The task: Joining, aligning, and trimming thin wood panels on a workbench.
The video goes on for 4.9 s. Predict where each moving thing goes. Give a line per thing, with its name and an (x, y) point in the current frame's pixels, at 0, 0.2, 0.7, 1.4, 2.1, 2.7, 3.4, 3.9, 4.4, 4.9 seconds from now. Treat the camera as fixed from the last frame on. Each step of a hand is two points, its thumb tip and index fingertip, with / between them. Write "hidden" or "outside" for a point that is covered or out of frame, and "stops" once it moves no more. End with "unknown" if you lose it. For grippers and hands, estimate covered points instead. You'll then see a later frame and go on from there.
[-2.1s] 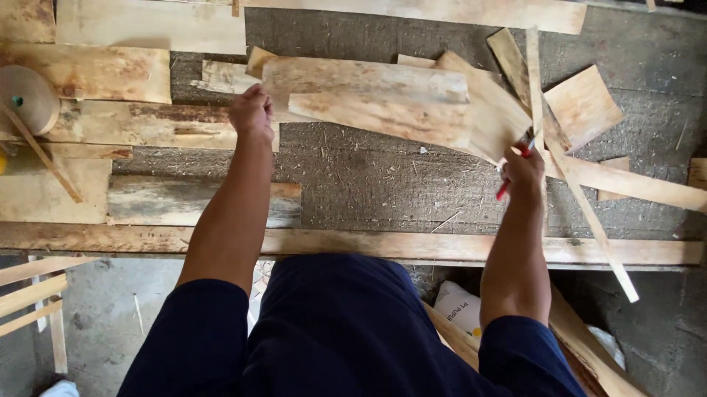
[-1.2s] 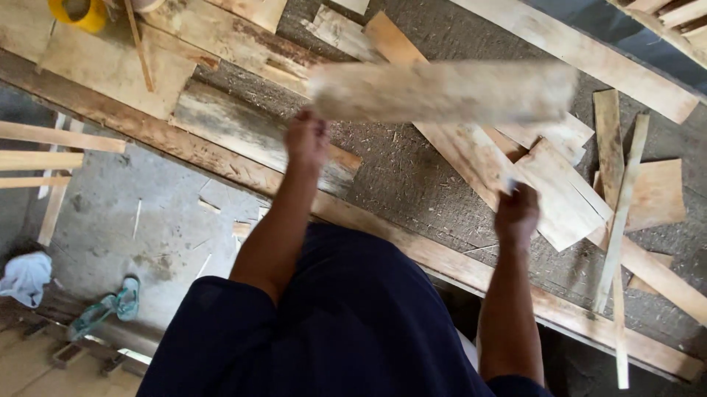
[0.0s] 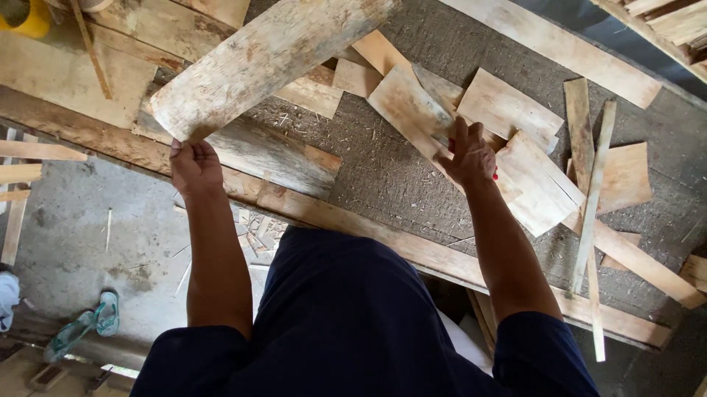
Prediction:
wide mottled veneer panel: (274, 57) (273, 59) (264, 59) (240, 55) (265, 59) (258, 58) (270, 73) (353, 104) (431, 136) (435, 133)
red utility knife: (494, 174) (504, 169) (548, 142) (532, 161) (537, 146) (546, 136) (526, 147) (505, 196) (470, 209) (440, 192)
brown-stained veneer panel: (425, 121) (439, 128) (508, 80) (568, 70) stops
long orange veneer strip: (381, 53) (381, 53) (381, 53) (437, 39) (456, 42) (495, 50) stops
short grey veneer strip: hidden (450, 93) (450, 93) (482, 77) (482, 68) (521, 65) stops
pinkish veneer strip: (356, 77) (356, 77) (356, 77) (356, 77) (356, 77) (435, 101) (452, 73) (445, 65) stops
pale square veneer sheet: (538, 185) (538, 185) (538, 185) (572, 179) (582, 159) (579, 144) stops
left hand: (185, 142)/(177, 130) (183, 141)/(175, 130) (171, 143)/(168, 137) (158, 153)/(152, 146) (174, 150)/(170, 144) (158, 151)/(158, 144) (167, 163)/(160, 158) (241, 138)/(233, 128) (329, 115)/(327, 105) (339, 114)/(340, 109)
right hand: (433, 165)/(460, 121) (454, 134)/(461, 127) (491, 119)/(500, 102) (496, 129)/(492, 111) (501, 119)/(500, 83) (482, 121)/(494, 81) (488, 112)/(497, 105) (500, 159)/(501, 153) (495, 183)/(505, 184) (463, 167)/(467, 169)

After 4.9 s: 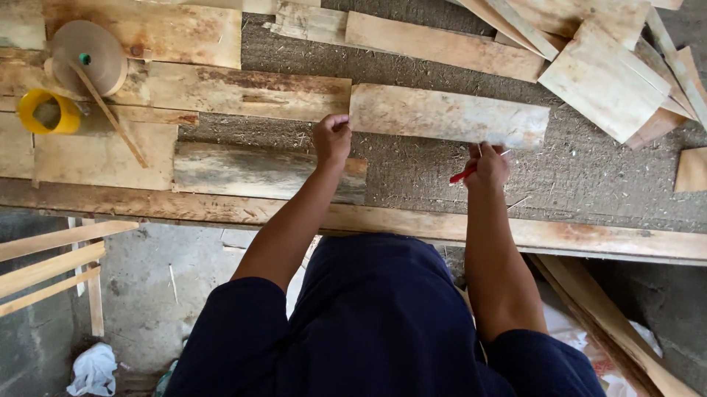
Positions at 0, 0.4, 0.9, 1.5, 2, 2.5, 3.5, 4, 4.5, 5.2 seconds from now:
wide mottled veneer panel: (449, 116) (452, 116) (517, 105) (456, 120) (447, 112) (445, 111) (441, 101) stops
red utility knife: (468, 172) (470, 166) (533, 138) (428, 88) (414, 79) (481, 104) (516, 164) stops
left hand: (349, 124)/(348, 119) (334, 117)/(339, 110) (337, 127)/(336, 119) (325, 133)/(340, 114) (323, 137)/(345, 115) (322, 136)/(346, 112) (325, 132)/(347, 107) (327, 132)/(348, 107) (328, 129)/(349, 104) (335, 128)/(352, 101)
right hand: (486, 141)/(490, 142) (487, 138)/(486, 141) (543, 84)/(549, 69) (421, 86)/(422, 91) (413, 80)/(413, 84) (473, 109)/(474, 98) (532, 131)/(535, 125) (527, 132)/(533, 129) stops

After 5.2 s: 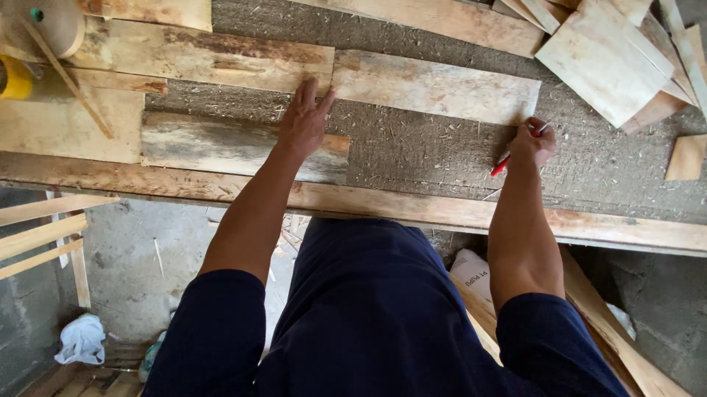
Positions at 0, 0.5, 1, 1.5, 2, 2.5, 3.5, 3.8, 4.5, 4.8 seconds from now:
red utility knife: (510, 157) (510, 156) (509, 158) (520, 173) (567, 173) stops
narrow pale veneer strip: (687, 55) (687, 55) (687, 55) (687, 55) (687, 55) outside outside outside (334, 214) (283, 222)
left hand: (318, 115)/(335, 85) (310, 117)/(333, 85) (313, 114)/(330, 88) (319, 105)/(316, 78) (441, 179)/(441, 151) (449, 191)/(452, 155) (452, 189)/(448, 157) (462, 153)/(453, 139) (261, 144)/(274, 140) (233, 151)/(243, 148)
right hand: (523, 123)/(530, 119) (524, 122)/(529, 118) (519, 126)/(527, 120) (537, 142)/(550, 151) (609, 143)/(636, 148) outside outside (609, 171)/(627, 165) (416, 207)/(426, 204) (373, 212)/(378, 208)

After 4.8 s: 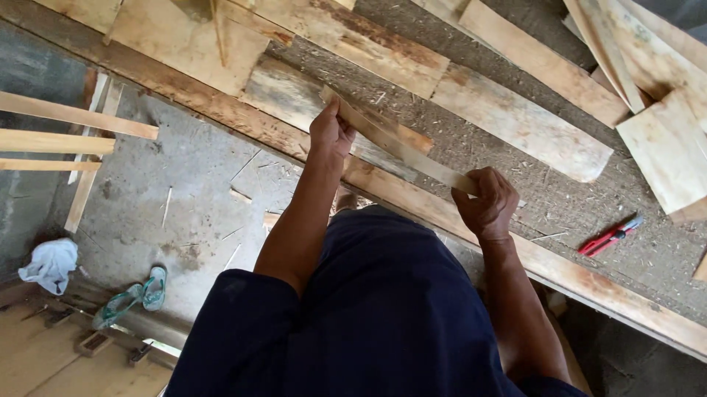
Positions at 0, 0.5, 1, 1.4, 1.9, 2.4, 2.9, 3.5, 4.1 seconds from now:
narrow pale veneer strip: (402, 148) (367, 121) (361, 94) (375, 92) (384, 85) (385, 80) (387, 86) stops
left hand: (332, 97)/(340, 98) (299, 76)/(310, 83) (281, 44)/(275, 39) (275, 32)/(273, 30) (287, 24)/(288, 22) (278, 42)/(283, 18) (279, 46)/(283, 20) (286, 45)/(284, 23) (292, 47)/(286, 23)
right hand: (459, 185)/(469, 181) (406, 156)/(418, 148) (409, 130)/(423, 115) (452, 116)/(462, 117) (473, 117)/(484, 121) (473, 115)/(480, 121) (477, 127)/(485, 129) (471, 128)/(481, 128) (472, 130)/(483, 131)

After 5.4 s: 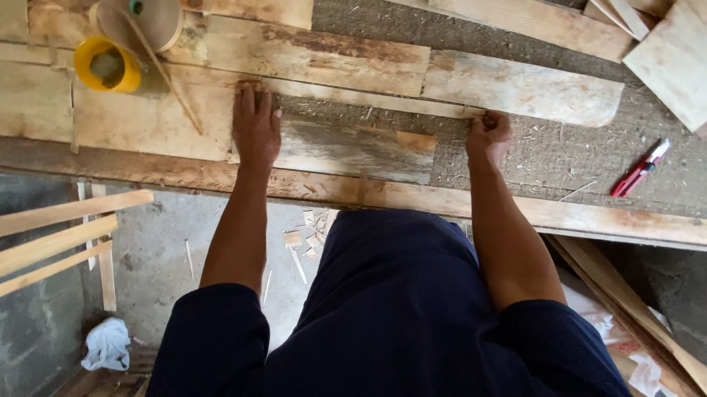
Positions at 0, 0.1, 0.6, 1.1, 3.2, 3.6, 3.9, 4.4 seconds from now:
narrow pale veneer strip: (369, 98) (368, 97) (382, 110) (619, 98) outside stops
left hand: (277, 112)/(266, 88) (277, 112)/(267, 89) (283, 111)/(269, 85) (305, 109)/(280, 83) (548, 190)/(552, 162) (593, 178)/(603, 151) (636, 160)/(639, 127) (566, 185)/(543, 165)
right hand: (477, 117)/(485, 114) (479, 115)/(485, 114) (497, 120)/(503, 119) (611, 169)/(614, 163) unknown

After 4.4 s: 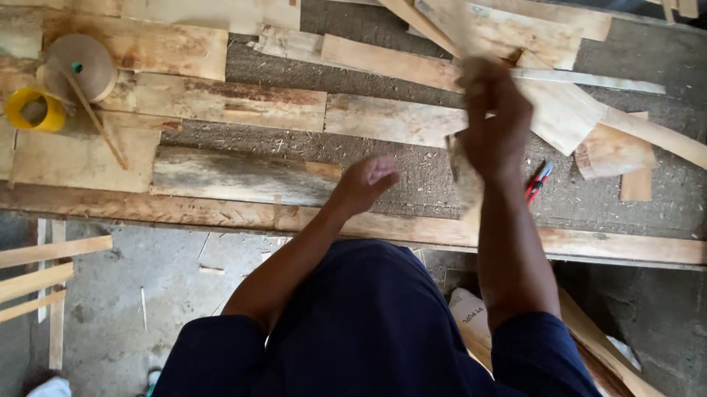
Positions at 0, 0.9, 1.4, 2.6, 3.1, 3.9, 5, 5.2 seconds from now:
red utility knife: (538, 182) (538, 182) (538, 182) (538, 182) (538, 182) hidden (482, 194) (428, 200)
long tapered veneer strip: (470, 94) (524, 120) (500, 124) (444, 155) (457, 156) (568, 58) (517, 82) (517, 82)
left hand: (397, 174)/(393, 160) (325, 141)/(323, 142) (295, 120)/(305, 116) (264, 144)/(265, 143) (282, 149)/(284, 148) (335, 191)/(339, 194) (338, 215)/(328, 199) (326, 212)/(319, 195)
right hand: (492, 77)/(485, 69) (515, 122)/(519, 108) (503, 120)/(505, 118) (438, 154)/(433, 154) (430, 158)/(434, 159) (551, 57)/(570, 58) (477, 204)/(478, 205) (424, 207)/(430, 201)

